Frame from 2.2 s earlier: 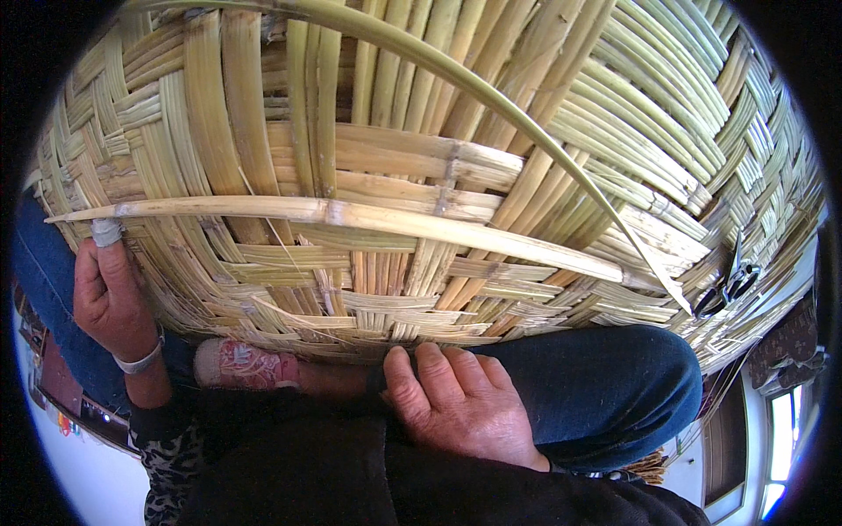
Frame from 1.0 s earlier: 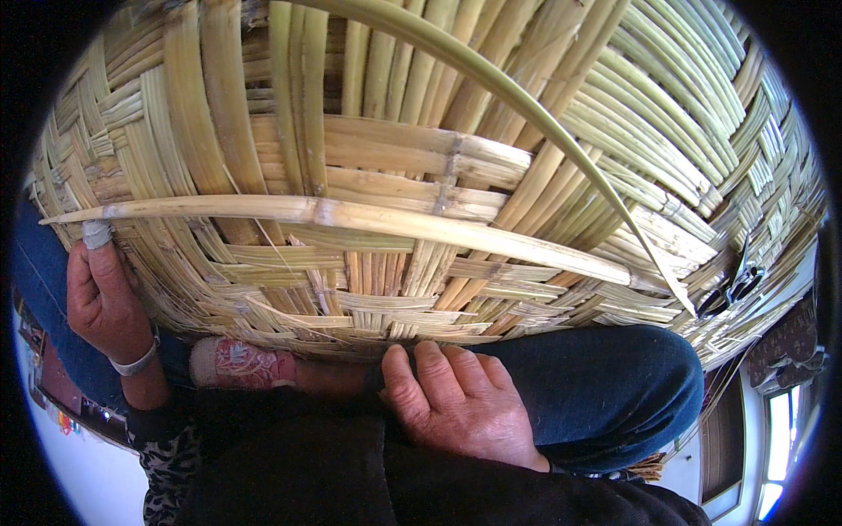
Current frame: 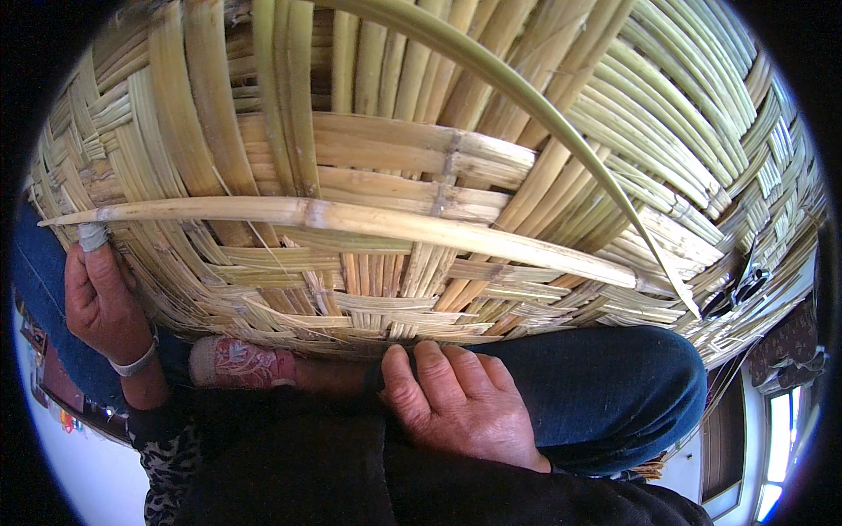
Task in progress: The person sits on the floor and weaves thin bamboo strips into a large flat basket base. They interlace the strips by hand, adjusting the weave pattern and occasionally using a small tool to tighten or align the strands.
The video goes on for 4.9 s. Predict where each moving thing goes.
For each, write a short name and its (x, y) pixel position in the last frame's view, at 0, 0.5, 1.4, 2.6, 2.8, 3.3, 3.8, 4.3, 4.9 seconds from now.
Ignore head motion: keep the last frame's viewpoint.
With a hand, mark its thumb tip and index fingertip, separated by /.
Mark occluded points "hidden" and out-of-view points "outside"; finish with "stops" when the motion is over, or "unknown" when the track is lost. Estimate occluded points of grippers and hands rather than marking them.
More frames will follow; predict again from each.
left hand: (95, 240)/(112, 247) (93, 238)/(111, 243) (90, 238)/(111, 245) (90, 241)/(105, 231) (90, 241)/(109, 241) (88, 238)/(108, 235) (89, 236)/(111, 255) (92, 241)/(110, 238) (95, 238)/(114, 244)

